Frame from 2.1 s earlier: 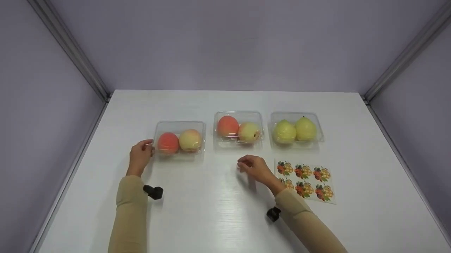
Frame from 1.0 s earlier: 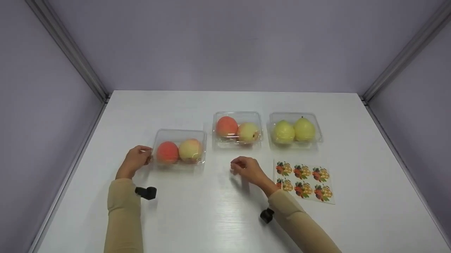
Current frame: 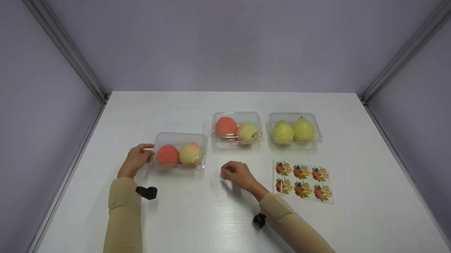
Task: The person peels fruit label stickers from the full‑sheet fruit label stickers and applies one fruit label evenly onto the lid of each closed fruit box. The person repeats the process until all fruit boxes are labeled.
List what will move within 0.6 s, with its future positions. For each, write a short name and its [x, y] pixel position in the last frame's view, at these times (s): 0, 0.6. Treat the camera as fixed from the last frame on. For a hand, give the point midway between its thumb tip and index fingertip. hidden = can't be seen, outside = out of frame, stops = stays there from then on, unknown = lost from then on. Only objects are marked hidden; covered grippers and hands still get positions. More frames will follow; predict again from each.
right hand: [222, 169] [210, 171]

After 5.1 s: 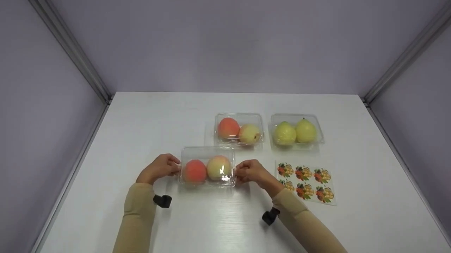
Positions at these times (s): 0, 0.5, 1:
clear plastic box with two peaches: [207, 167] [213, 167] [219, 168]
left hand: [181, 165] [187, 166] [193, 165]
right hand: [235, 172] [241, 172] [247, 172]

